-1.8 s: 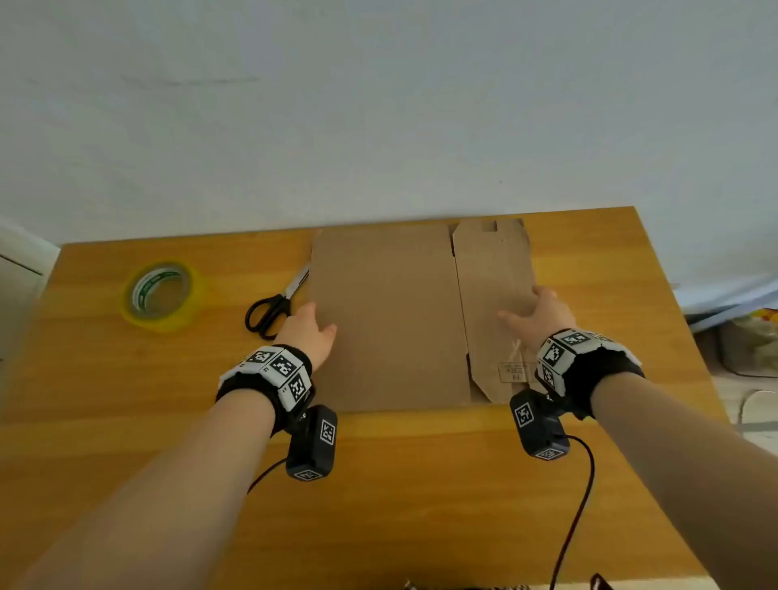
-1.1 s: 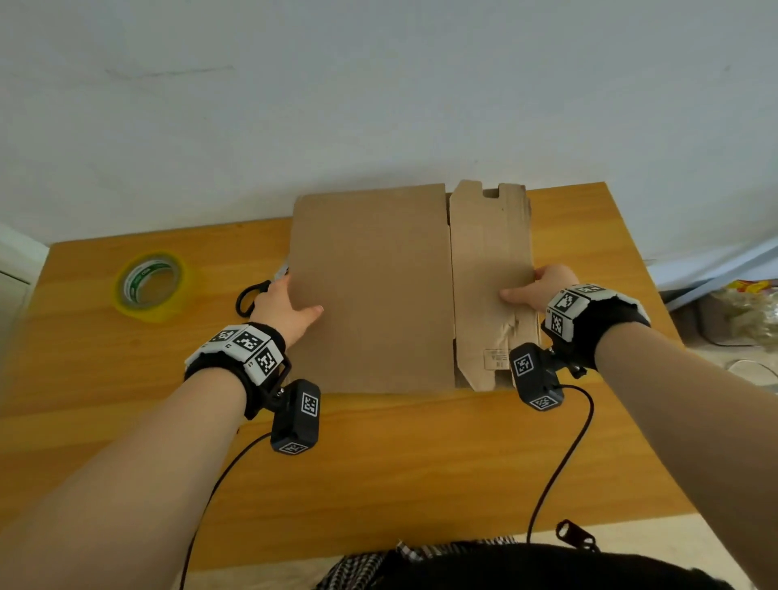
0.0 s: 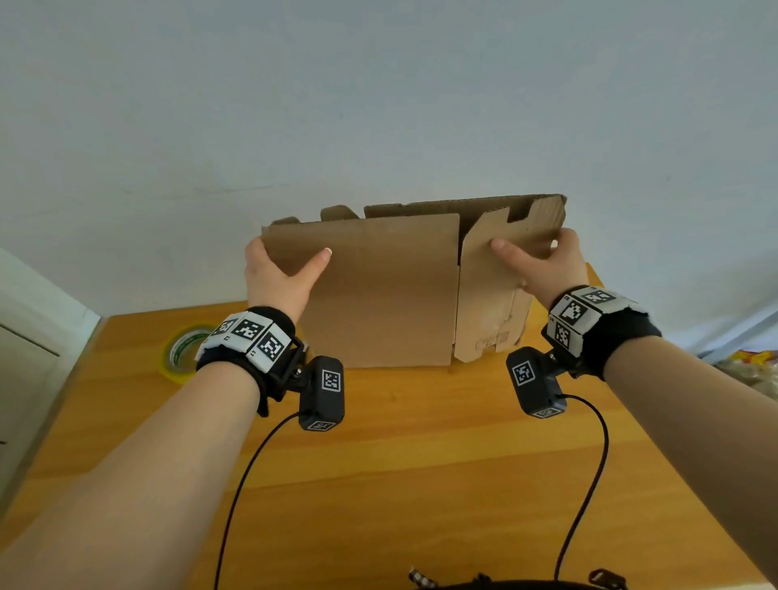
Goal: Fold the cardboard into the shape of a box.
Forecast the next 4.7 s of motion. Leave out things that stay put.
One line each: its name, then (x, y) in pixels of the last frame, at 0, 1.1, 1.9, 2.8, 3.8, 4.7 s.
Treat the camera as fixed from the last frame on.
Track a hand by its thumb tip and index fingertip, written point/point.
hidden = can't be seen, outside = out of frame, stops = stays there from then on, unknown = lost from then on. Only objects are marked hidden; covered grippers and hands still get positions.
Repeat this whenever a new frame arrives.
left hand: (323, 246)/(259, 235) (325, 230)/(284, 232) (336, 234)/(300, 233) (321, 242)/(328, 262) (345, 261)/(336, 262) (345, 267)/(331, 271)
right hand: (493, 238)/(542, 230) (481, 221)/(524, 210) (499, 248)/(484, 222) (480, 223)/(473, 225) (492, 223)/(494, 245) (464, 251)/(470, 251)

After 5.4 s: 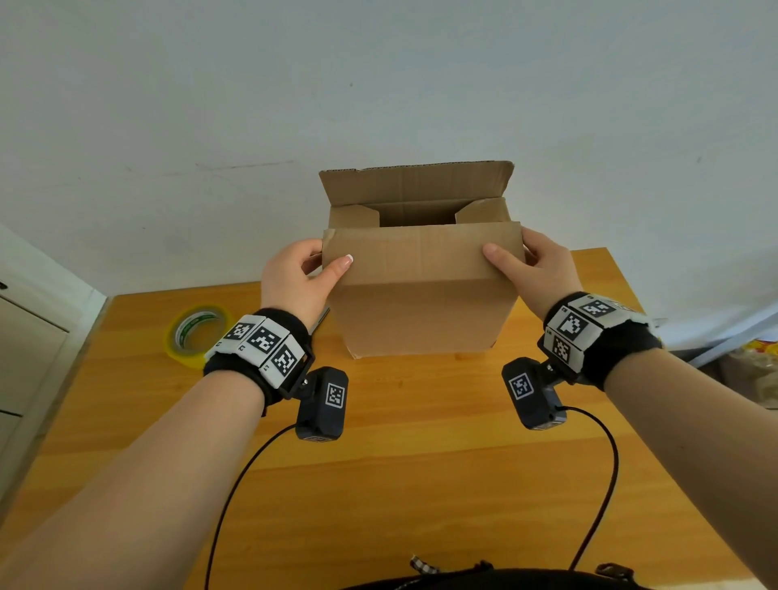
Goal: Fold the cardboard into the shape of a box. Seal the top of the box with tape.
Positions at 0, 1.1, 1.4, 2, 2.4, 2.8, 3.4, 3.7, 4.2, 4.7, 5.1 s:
brown cardboard box: (421, 259) (421, 260) (421, 260) (421, 261) (422, 274) (421, 274) (421, 274) (421, 275) (418, 274) (431, 263) (431, 263)
left hand: (348, 254)/(343, 247) (347, 260)/(323, 231) (348, 260)/(320, 229) (357, 258)/(319, 168) (355, 258)/(346, 218) (369, 249)/(350, 220) (366, 256)/(344, 226) (365, 257)/(345, 226) (361, 245)/(340, 207) (320, 239)/(305, 204) (207, 305)/(220, 285)
right hand: (487, 241)/(490, 230) (487, 245)/(493, 231) (483, 250)/(525, 205) (471, 249)/(501, 151) (475, 247)/(482, 205) (464, 236)/(479, 206) (460, 243)/(480, 207) (461, 242)/(479, 207) (457, 228)/(465, 194) (393, 238)/(380, 211) (280, 304)/(264, 300)

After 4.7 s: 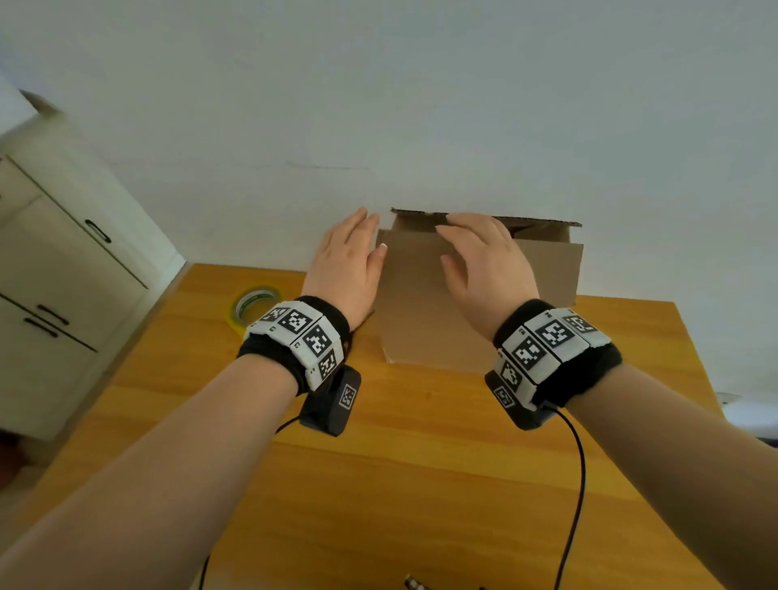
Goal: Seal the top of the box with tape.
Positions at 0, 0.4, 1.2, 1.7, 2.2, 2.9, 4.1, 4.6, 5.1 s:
yellowish roll of clear tape: (255, 310) (255, 310) (255, 309) (259, 315) (290, 341) (402, 389) (467, 403) (455, 375) (466, 382)
left hand: (380, 242)/(373, 209) (271, 284)/(285, 269) (253, 333)/(263, 316) (255, 316)/(269, 306) (273, 308)/(268, 300) (372, 348)/(367, 373) (447, 324)/(449, 323) (486, 317)/(479, 325) (472, 288)/(460, 310)
right hand: (447, 252)/(440, 225) (334, 294)/(321, 288) (280, 323)/(280, 318) (286, 324)/(275, 272) (280, 347)/(299, 327) (384, 397)/(402, 376) (479, 379)/(483, 373) (456, 364)/(451, 380) (469, 364)/(477, 376)

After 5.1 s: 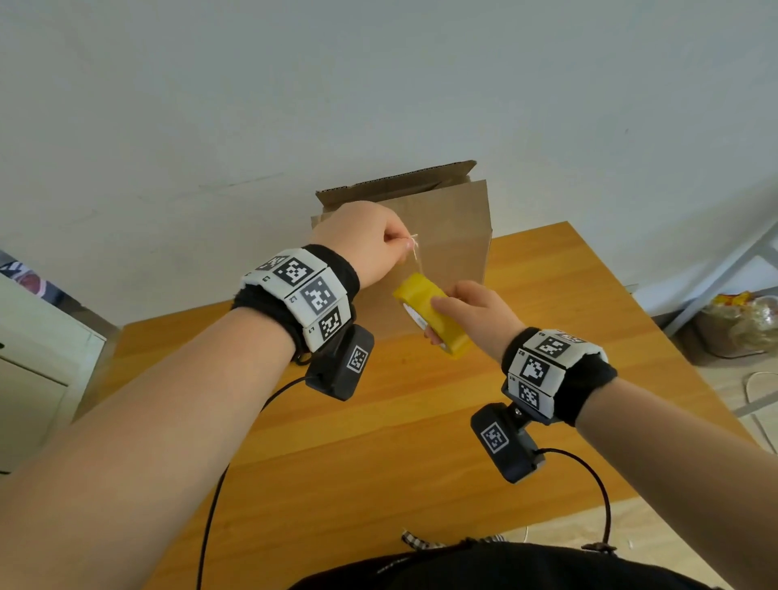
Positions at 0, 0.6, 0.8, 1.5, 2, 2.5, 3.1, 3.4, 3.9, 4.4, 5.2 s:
yellowish roll of clear tape: (430, 314) (447, 316) (456, 314) (492, 292) (503, 296) (543, 283) (539, 274) (536, 252) (533, 191) (519, 184) (509, 182)
left hand: (410, 233)/(406, 256) (363, 245)/(372, 259) (353, 242)/(363, 251) (309, 234)/(322, 241) (306, 246)/(318, 252) (308, 251)/(320, 257) (305, 256)/(316, 270) (280, 240)/(292, 253) (308, 219)/(301, 222) (313, 207)/(295, 210) (317, 210)/(295, 212)
right hand: (428, 299)/(438, 308) (428, 279)/(451, 301) (427, 274)/(463, 303) (448, 258)/(503, 271) (491, 268)/(498, 269) (505, 250)/(554, 270) (512, 253)/(531, 258) (498, 233)/(530, 241) (490, 174)/(524, 176) (477, 175)/(514, 169) (470, 179)/(507, 173)

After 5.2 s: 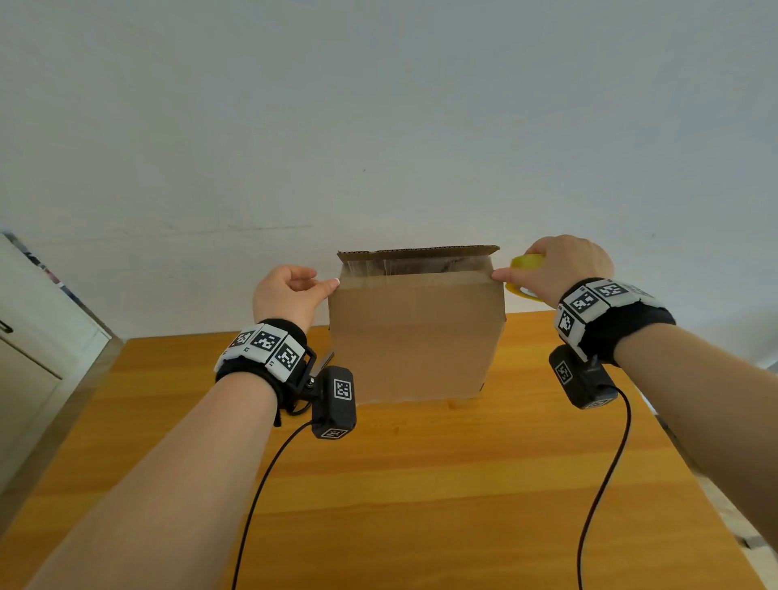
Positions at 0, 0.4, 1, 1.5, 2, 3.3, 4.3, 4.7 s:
yellowish roll of clear tape: (530, 276) (525, 278) (522, 288) (520, 288) stops
left hand: (335, 274)/(314, 270) (338, 277)/(317, 273) (341, 284)/(322, 283) (339, 286)/(320, 283) (336, 281)/(308, 258) (341, 288)/(337, 287) (342, 293)/(340, 291) (343, 292)/(340, 293)
right hand: (491, 267)/(529, 265) (488, 271)/(525, 264) (488, 283)/(521, 284) (489, 282)/(520, 283) (489, 281)/(518, 280) (492, 284)/(510, 273) (495, 285)/(503, 274) (497, 287)/(511, 291)

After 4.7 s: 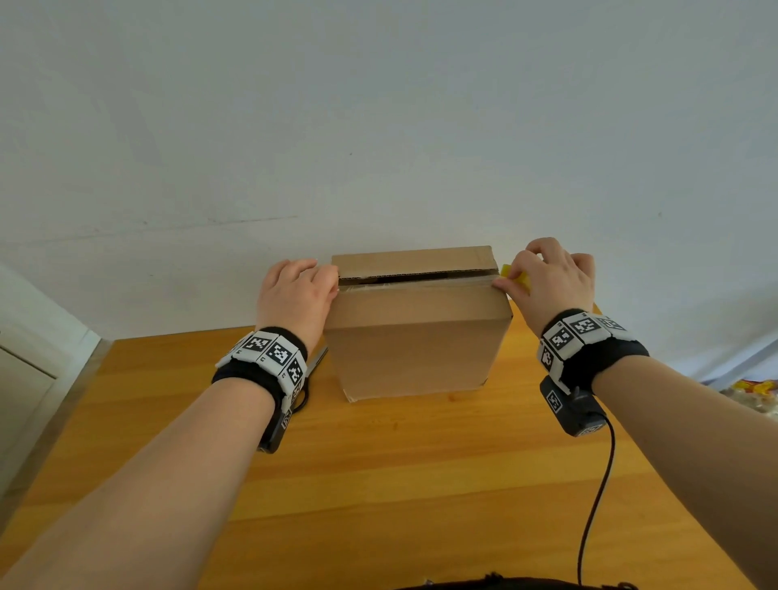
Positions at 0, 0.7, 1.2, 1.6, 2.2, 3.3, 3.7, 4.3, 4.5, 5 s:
yellowish roll of clear tape: (517, 276) (518, 276) (521, 268) (516, 269) (514, 274) (514, 273) (505, 276) (509, 284) (510, 291) (512, 292)
left hand: (332, 288)/(330, 288) (333, 288)/(329, 288) (339, 278)/(334, 276) (339, 276)/(338, 271) (340, 277)/(339, 264) (327, 279)/(319, 278) (338, 268)/(327, 262) (360, 288)/(333, 264) (379, 285)/(338, 258) (456, 300)/(430, 264)
right hand: (497, 276)/(512, 280) (501, 272)/(513, 276) (501, 255)/(512, 259) (499, 251)/(510, 245) (495, 247)/(510, 258) (493, 248)/(509, 259) (484, 250)/(500, 260) (482, 254)/(493, 264) stops

